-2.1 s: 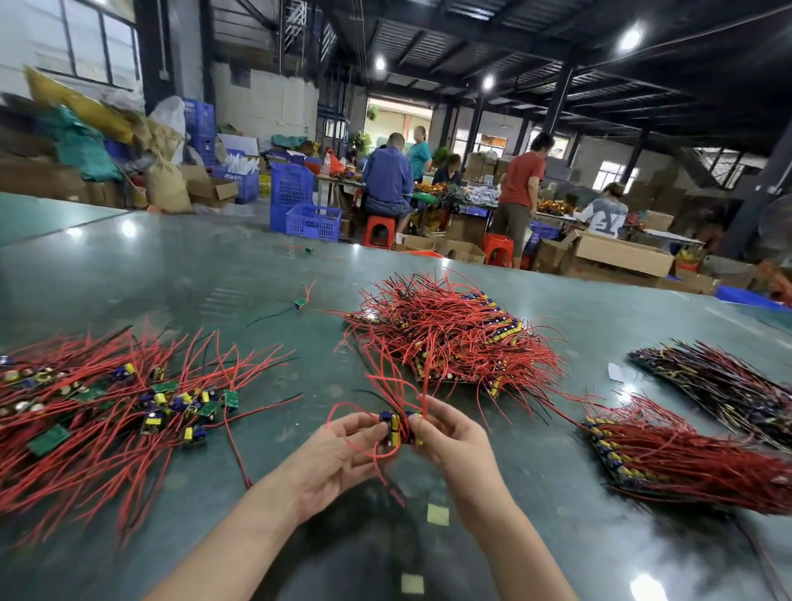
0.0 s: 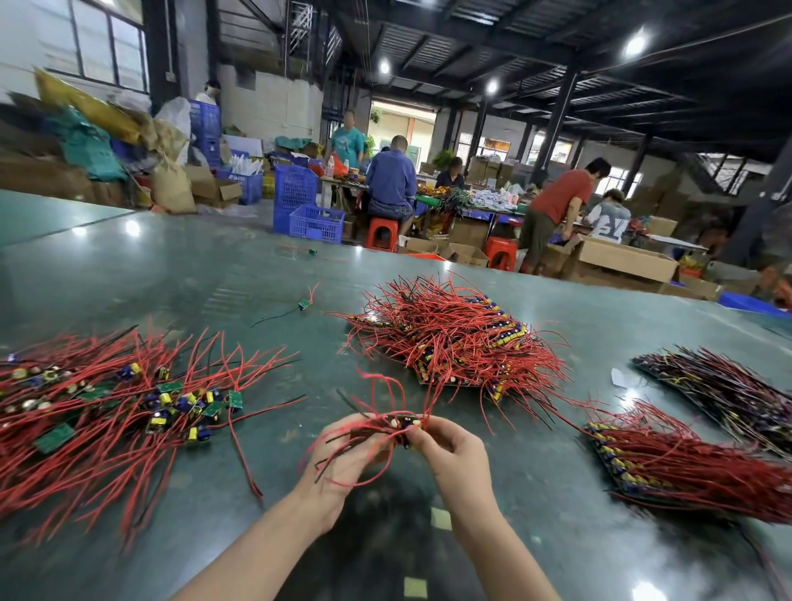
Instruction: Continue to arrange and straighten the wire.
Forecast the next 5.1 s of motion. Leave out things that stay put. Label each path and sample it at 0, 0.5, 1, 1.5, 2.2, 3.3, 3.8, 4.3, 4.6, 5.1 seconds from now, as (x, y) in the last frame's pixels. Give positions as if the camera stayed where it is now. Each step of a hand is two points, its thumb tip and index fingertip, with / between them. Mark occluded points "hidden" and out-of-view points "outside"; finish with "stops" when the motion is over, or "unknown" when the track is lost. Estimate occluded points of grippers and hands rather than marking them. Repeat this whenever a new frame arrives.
small circuit board with red and black wires: (407, 424) (412, 429) (413, 428) (424, 422) (403, 416) (401, 421) (408, 425) (399, 431) (414, 421) (409, 436)
small circuit board with red and black wires: (398, 424) (403, 428) (404, 428) (421, 412) (393, 423) (393, 420) (395, 424) (391, 429) (365, 404) hidden
small circuit board with red and black wires: (390, 424) (393, 428) (387, 428) (363, 425) (367, 400) stops
small circuit board with red and black wires: (382, 425) (385, 428) (377, 425) (357, 429) (357, 398) stops
right hand: (403, 431)/(403, 428) (403, 432)/(398, 427) (405, 436)/(400, 431) (423, 417)/(418, 408) (412, 441)/(396, 392) (400, 434)/(401, 425) (399, 437)/(399, 430) (398, 438)/(395, 431) (411, 420)/(409, 402) (402, 424)/(401, 410)

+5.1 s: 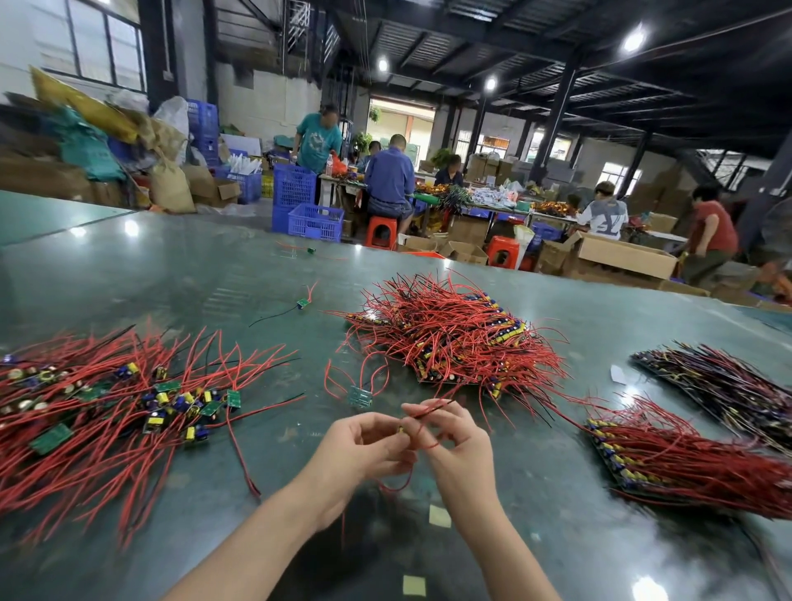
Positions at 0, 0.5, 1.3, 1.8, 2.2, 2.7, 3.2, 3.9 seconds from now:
small circuit board with red and black wires: (407, 434) (412, 440) (399, 455) (393, 456) (385, 456) (390, 411) (402, 429) (382, 411)
left hand: (408, 441)/(413, 430) (410, 455)/(416, 449) (411, 447)/(416, 458) (406, 452)/(407, 461) (400, 451)/(399, 460) (391, 412)/(408, 408) (414, 436)/(412, 410) (381, 402)/(387, 412)
right hand: (400, 421)/(399, 408) (415, 418)/(404, 419) (430, 417)/(424, 414) (449, 408)/(439, 411) (484, 398)/(471, 395) (409, 410)/(381, 439) (389, 446)/(384, 445) (385, 436)/(376, 436)

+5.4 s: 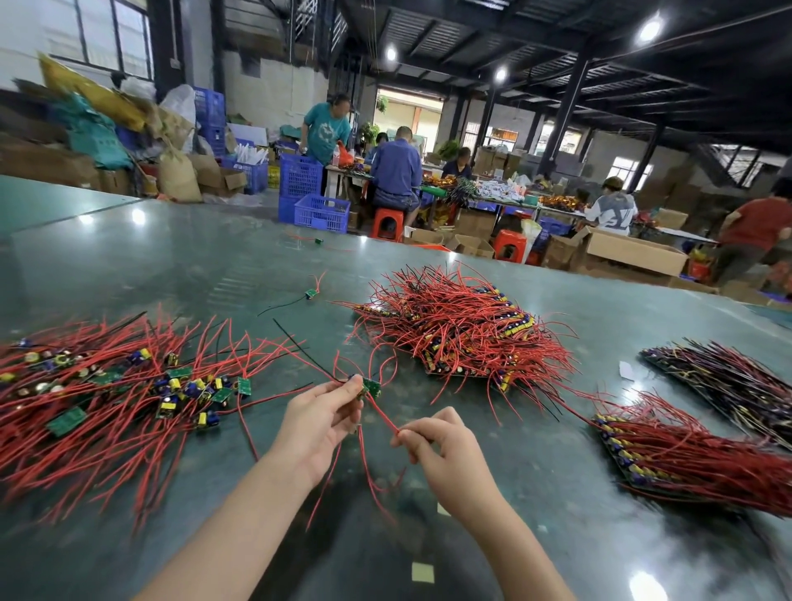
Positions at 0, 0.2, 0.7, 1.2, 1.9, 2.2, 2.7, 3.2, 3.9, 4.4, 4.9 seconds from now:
small circuit board with red and black wires: (356, 387) (347, 384) (331, 376) (331, 370) (241, 365) (209, 358) stops
small circuit board with red and black wires: hidden (348, 429) (348, 429) (348, 429) (348, 429) (348, 429) (381, 419) (405, 439) (411, 454) (408, 474) (411, 464)
left hand: (363, 382)/(360, 384) (350, 375)/(345, 378) (332, 366)/(328, 373) (340, 369)/(334, 371) (254, 363)/(217, 335) (339, 410)/(354, 384) (388, 423)/(391, 405) (412, 437)/(412, 430) (421, 443)/(422, 443) (410, 465)/(423, 460) (426, 435)/(431, 464)
right hand: (399, 430)/(387, 443) (404, 426)/(391, 442) (416, 419)/(403, 434) (424, 422)/(416, 441) (382, 470)/(349, 454) (408, 469)/(362, 454) (421, 426)/(408, 403) (410, 421)/(406, 417) (420, 416)/(410, 408) (442, 402)/(438, 391) (418, 412)/(407, 408)

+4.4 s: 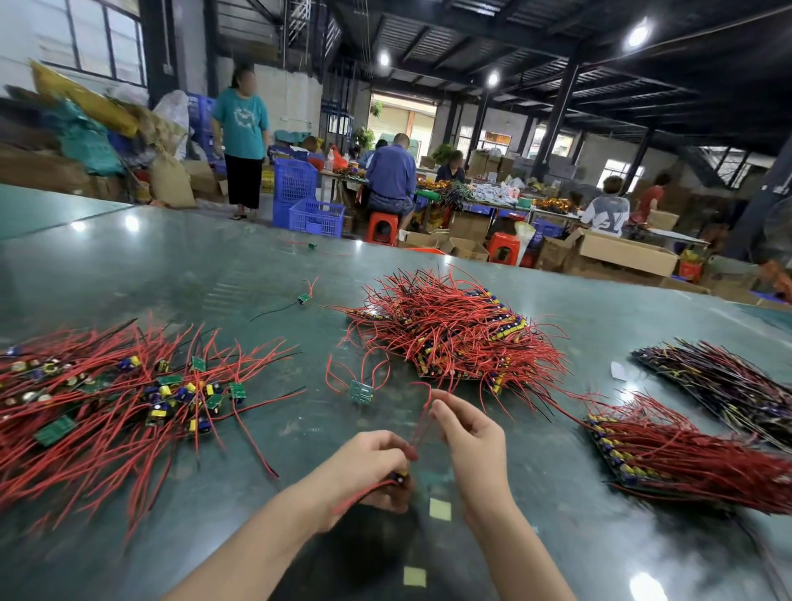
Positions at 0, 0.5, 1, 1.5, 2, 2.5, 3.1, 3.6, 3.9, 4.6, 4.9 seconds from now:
small circuit board with red and black wires: (398, 477) (401, 467) (401, 486) (399, 488) (411, 488) (380, 414) (383, 420) (376, 411) (356, 398) (320, 370) (304, 363)
left hand: (401, 468)/(415, 463) (417, 438)/(421, 466) (420, 461)/(419, 492) (420, 466)/(420, 491) (436, 464)/(434, 488) (392, 412)/(404, 400) (382, 402)/(385, 409) (376, 396)/(384, 401) (350, 387)/(358, 386) (314, 365)/(319, 364) (296, 356)/(300, 355)
right hand: (433, 404)/(428, 393) (408, 415)/(397, 411) (435, 402)/(425, 394) (460, 396)/(454, 388) (476, 389)/(473, 383) (384, 431)/(377, 455) (395, 436)/(380, 450) (395, 435)/(383, 449) (394, 440)/(383, 455) (393, 431)/(375, 440) (395, 432)/(376, 436)

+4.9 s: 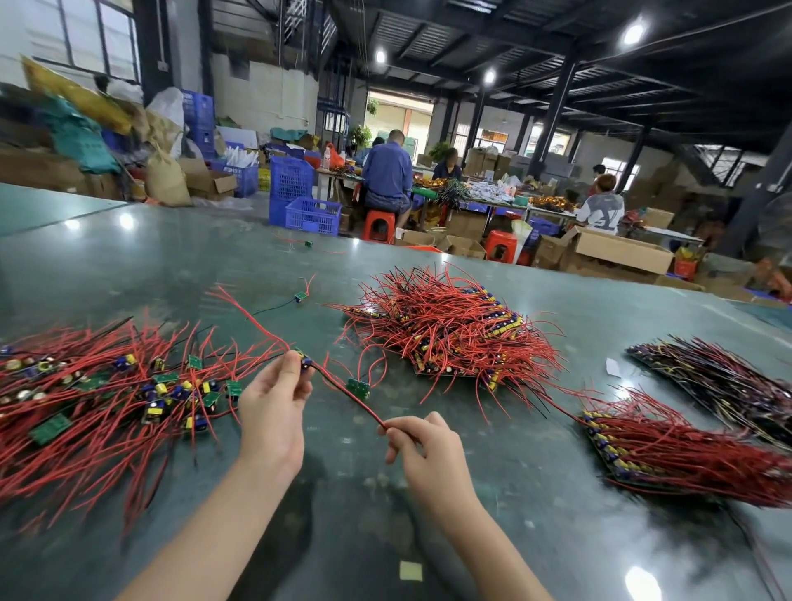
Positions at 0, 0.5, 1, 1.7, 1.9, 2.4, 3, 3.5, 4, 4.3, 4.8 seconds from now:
small circuit board with red and black wires: (301, 361) (278, 359) (217, 384) stops
small circuit board with red and black wires: (363, 390) (363, 390) (363, 390) (374, 409) (375, 416) (402, 418) (387, 424) (405, 409) (402, 412) stops
small circuit board with red and black wires: (353, 387) (353, 387) (353, 387) (364, 412) (365, 417) (390, 417) (383, 413) (398, 407) (393, 411) (392, 412) (387, 414)
left hand: (293, 354)/(296, 353) (269, 346)/(276, 353) (302, 384)/(288, 326) (366, 429)/(358, 377) (365, 424)/(366, 401) (375, 425)/(379, 415) (373, 413)/(381, 407) (400, 428)/(397, 403) (393, 425)/(393, 410) (393, 427)/(394, 411) (387, 420)/(398, 415)
right hand: (392, 428)/(373, 433) (395, 417)/(378, 439) (411, 413)/(393, 410) (403, 421)/(383, 415) (404, 424)/(384, 421) (413, 404)/(397, 422) (386, 432)/(385, 407) (406, 415)/(415, 386) (397, 423)/(395, 411) (393, 424)/(394, 411) (394, 428)/(388, 420)

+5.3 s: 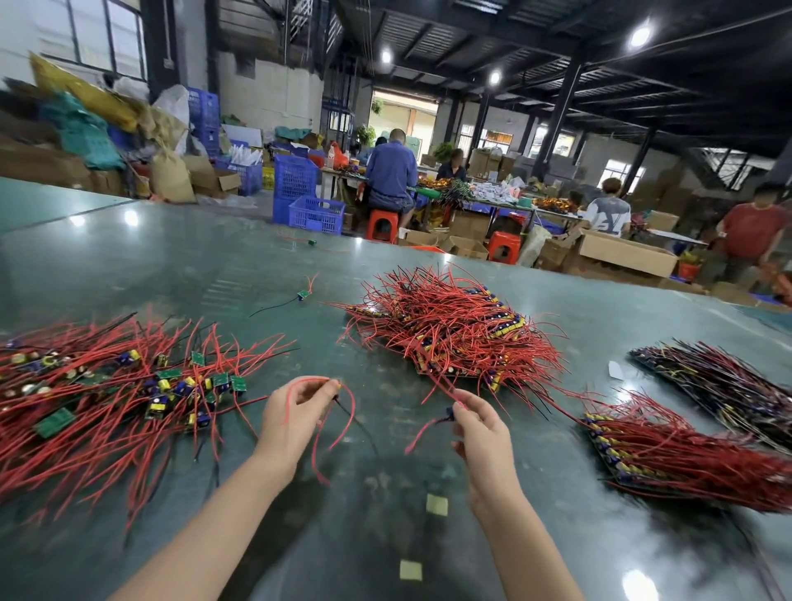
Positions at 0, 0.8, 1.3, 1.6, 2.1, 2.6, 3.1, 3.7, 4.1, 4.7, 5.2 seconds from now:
small circuit board with red and black wires: (452, 414) (402, 440) (407, 444) (401, 452) (396, 450) (389, 447) (386, 447) (386, 456) (387, 453) (387, 397) (410, 414)
small circuit board with red and black wires: (333, 394) (372, 430) (404, 460) (404, 460) (404, 460) (404, 460) (404, 460) (404, 460) (404, 460) (404, 460) hidden
left hand: (335, 384)/(338, 384) (403, 435)/(405, 430) (408, 447)/(409, 438) (403, 435)/(416, 430) (411, 442)/(415, 462) (409, 416)/(398, 458) (412, 427)/(398, 461) (413, 444)/(389, 478) (418, 433)/(397, 471) (387, 403)/(395, 386) (406, 415)/(408, 403)
right hand: (453, 407)/(447, 391) (392, 419)/(387, 408) (409, 417)/(400, 410) (401, 419)/(401, 416) (421, 405)/(420, 400) (421, 401)/(425, 405) (462, 385)/(458, 392) (476, 384)/(483, 401) (476, 378)/(468, 388) (406, 410)/(401, 399) (424, 401)/(420, 391)

